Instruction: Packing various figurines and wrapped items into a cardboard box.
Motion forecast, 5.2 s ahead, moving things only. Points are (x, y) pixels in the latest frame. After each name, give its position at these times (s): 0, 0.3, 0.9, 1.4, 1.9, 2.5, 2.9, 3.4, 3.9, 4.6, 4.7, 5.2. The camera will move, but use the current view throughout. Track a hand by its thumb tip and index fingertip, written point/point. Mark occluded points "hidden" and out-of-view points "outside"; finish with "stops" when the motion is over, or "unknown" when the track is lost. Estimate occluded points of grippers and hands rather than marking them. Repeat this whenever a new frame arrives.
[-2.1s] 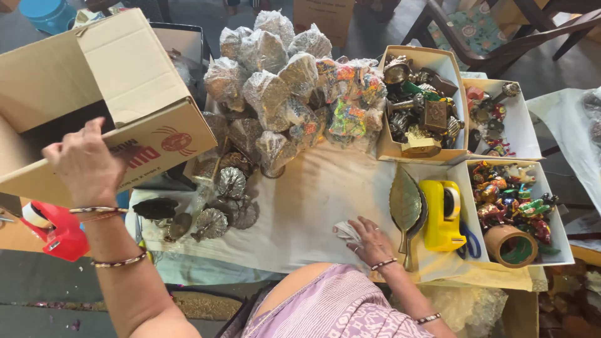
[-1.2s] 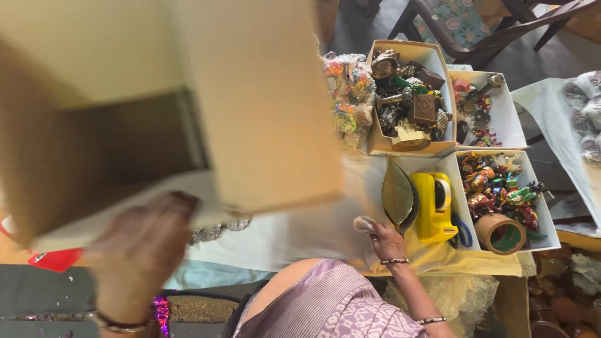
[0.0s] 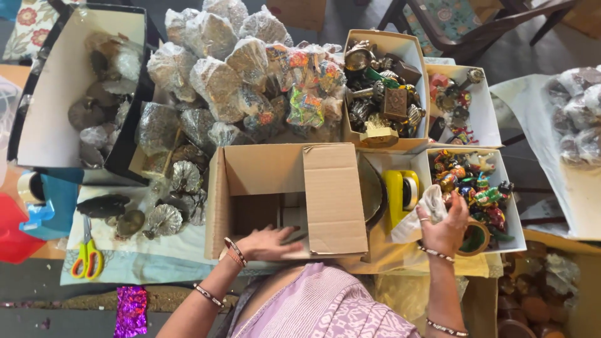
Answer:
brown cardboard box: (286, 202) (281, 206) (274, 219) (272, 222) (279, 223) (277, 216) (285, 215) (279, 219) (281, 210) (285, 208) (283, 208) (294, 203)
left hand: (300, 249)/(292, 228) (288, 232)/(267, 223) (279, 237)/(264, 220) (259, 315)/(256, 308) (262, 312)/(260, 252) (257, 282)/(261, 258) (277, 219)/(276, 211) (274, 212)/(280, 176) (261, 165)/(260, 131) (271, 151)/(255, 146) (273, 149)/(255, 144) (272, 139)/(263, 136)
right hand: (418, 209)/(450, 194) (319, 247)/(321, 219) (360, 229)/(363, 220) (386, 221)/(407, 208) (352, 228)/(378, 208) (353, 231)/(361, 213) (352, 237)/(362, 219) (350, 241)/(358, 221) (357, 247)/(364, 227) (358, 248)/(368, 231) (358, 239)/(367, 223) (364, 232)/(376, 217)

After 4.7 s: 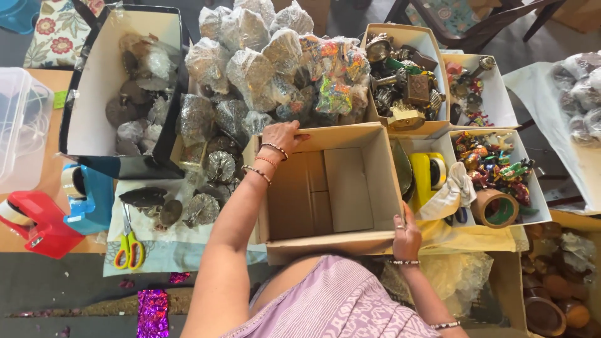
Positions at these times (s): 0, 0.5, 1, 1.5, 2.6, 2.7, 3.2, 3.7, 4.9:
brown cardboard box: (324, 192) (333, 188) (335, 188) (335, 189) (332, 185) (335, 187) (337, 183) stops
wrapped green and orange figurine: (335, 98) (335, 98) (335, 98) (331, 101) (301, 181) stops
wrapped orange multicoloured figurine: (334, 59) (334, 59) (334, 59) (334, 59) (327, 63) (326, 78) (333, 167) stops
wrapped blue patterned figurine: (356, 64) (356, 64) (356, 64) (356, 64) (356, 64) (356, 64) (356, 64) (357, 61) (333, 220)
small wrapped pale figurine: hidden hidden hidden hidden hidden hidden hidden (338, 90) (335, 111)
left hand: (312, 137)/(294, 133) (310, 128)/(300, 126) (309, 131)/(299, 130) (305, 128)/(297, 133) (301, 124)/(298, 126) (300, 122)/(301, 120) (303, 120)/(301, 123) (304, 120)/(301, 124) (302, 121)/(301, 115)
right hand: (399, 217)/(405, 202) (404, 210)/(413, 197) (357, 112)/(358, 99) (337, 105)/(347, 88) (324, 75)/(327, 52) (324, 85)/(338, 66) (339, 109)/(335, 107) (347, 70)/(362, 47) (338, 107)/(334, 95)

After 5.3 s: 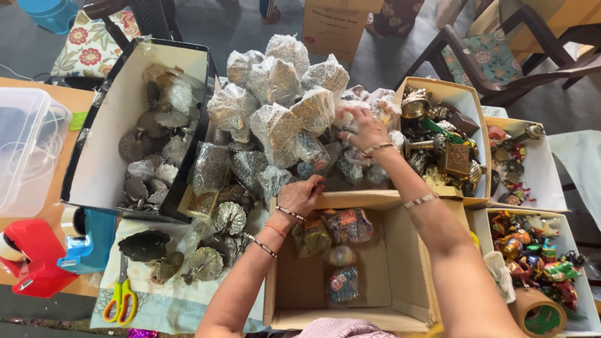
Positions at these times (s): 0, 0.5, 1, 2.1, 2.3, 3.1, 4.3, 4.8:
wrapped white and red figurine: (346, 115) (350, 127) (342, 198) (291, 245) stops
bubble-wrapped leaf-shaped ornament: (315, 111) (315, 111) (315, 111) (319, 122) (309, 120) (314, 116) stops
bubble-wrapped grey figurine: hidden hidden hidden hidden (357, 116) (350, 112) (379, 231) (379, 231)
left hand: (322, 187)/(321, 180) (321, 186)/(320, 181) (317, 179)/(315, 164) (317, 184)/(316, 171) (317, 184)/(316, 172) (318, 182)/(317, 176) stops
right hand: (340, 136)/(342, 115) (352, 125)/(351, 119) (344, 200)/(344, 185) (324, 133)/(333, 103) (312, 123)/(316, 98) (340, 132)/(346, 105) (372, 149)/(371, 149) (362, 162)/(345, 135)

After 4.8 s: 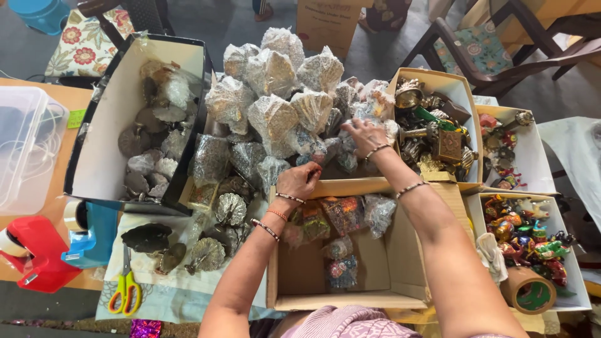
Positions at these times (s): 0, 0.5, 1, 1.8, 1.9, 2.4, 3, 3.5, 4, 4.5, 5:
small wrapped dark pink figurine: (349, 141) (364, 207) (293, 270) stops
bubble-wrapped multicoloured figurine: (364, 127) (365, 214) (325, 222) stops
small bubble-wrapped figurine bundle: hidden hidden hidden (357, 133) (368, 132) (375, 248) (370, 250) stops
bubble-wrapped dark green figurine: hidden hidden hidden hidden hidden (350, 158) (348, 157) (367, 144) (334, 264) stops
white plastic-wrapped figurine: hidden hidden hidden hidden hidden hidden hidden hidden (372, 157) (360, 151) (360, 153)
right hand: (359, 153)/(342, 127) (366, 231)/(362, 190) (346, 162)/(348, 156) (359, 149)/(361, 120) (360, 146)/(371, 121) (370, 265)/(360, 236) (341, 164)/(352, 148) (388, 165)/(385, 147) (343, 185)/(339, 183) (362, 159)/(359, 147) (371, 162)/(358, 144)

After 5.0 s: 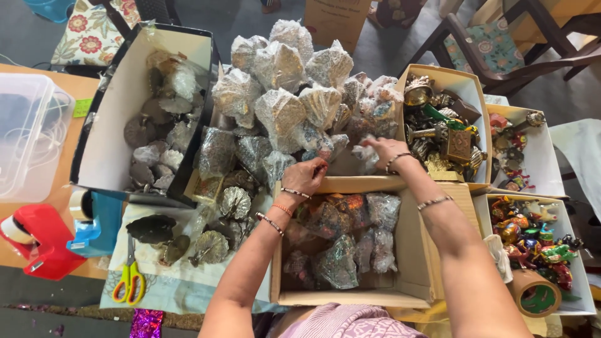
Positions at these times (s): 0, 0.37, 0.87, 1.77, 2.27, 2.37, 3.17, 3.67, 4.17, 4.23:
white plastic-wrapped figurine: (367, 154) (394, 150) (319, 234) (305, 237) stops
tiny wrapped blue figurine: hidden hidden hidden (377, 97) (401, 117) (412, 121) (360, 231) stops
bubble-wrapped reddish figurine: hidden hidden hidden hidden hidden (385, 112) (382, 106) (379, 101) (377, 109) (380, 108)
right hand: (377, 163)/(365, 145) (398, 162)/(411, 133) (329, 247)/(326, 223) (381, 119)/(369, 98) (393, 121)/(399, 106) (402, 128)/(408, 111) (355, 120)/(367, 100) (380, 102)/(391, 90) (378, 117)/(380, 103) (380, 117)/(386, 102)

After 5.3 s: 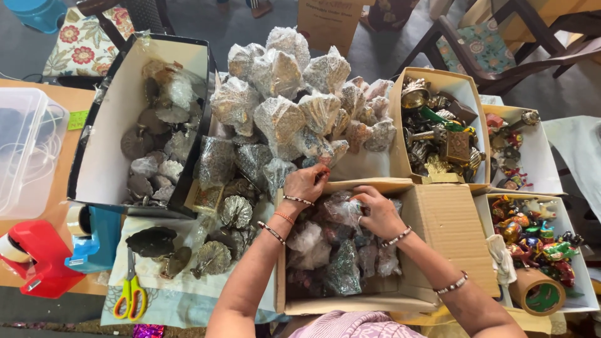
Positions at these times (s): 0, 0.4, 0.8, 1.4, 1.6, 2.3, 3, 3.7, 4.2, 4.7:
brown cardboard box: (359, 248) (358, 245) (353, 242) (355, 243) (356, 245) (351, 239) (352, 240) (358, 246) (349, 232) (350, 207)
bubble-wrapped orange-brown figurine: (374, 135) (374, 135) (360, 130) (372, 131) (381, 190) (382, 234) stops
small wrapped cream figurine: hidden hidden hidden hidden hidden (362, 116) (364, 137) (359, 256) stops
small wrapped pink figurine: hidden hidden hidden hidden (376, 89) (376, 89) (376, 89) (376, 89) (372, 95) (360, 85)
right hand: (361, 217)/(353, 200) (375, 160)/(377, 151) (359, 140)/(359, 122) (385, 139)/(394, 129) (401, 190)/(396, 182) (359, 121)/(367, 105) (368, 135)/(371, 124) (381, 197)/(377, 189) (369, 104)/(371, 92) (352, 87)/(353, 77)

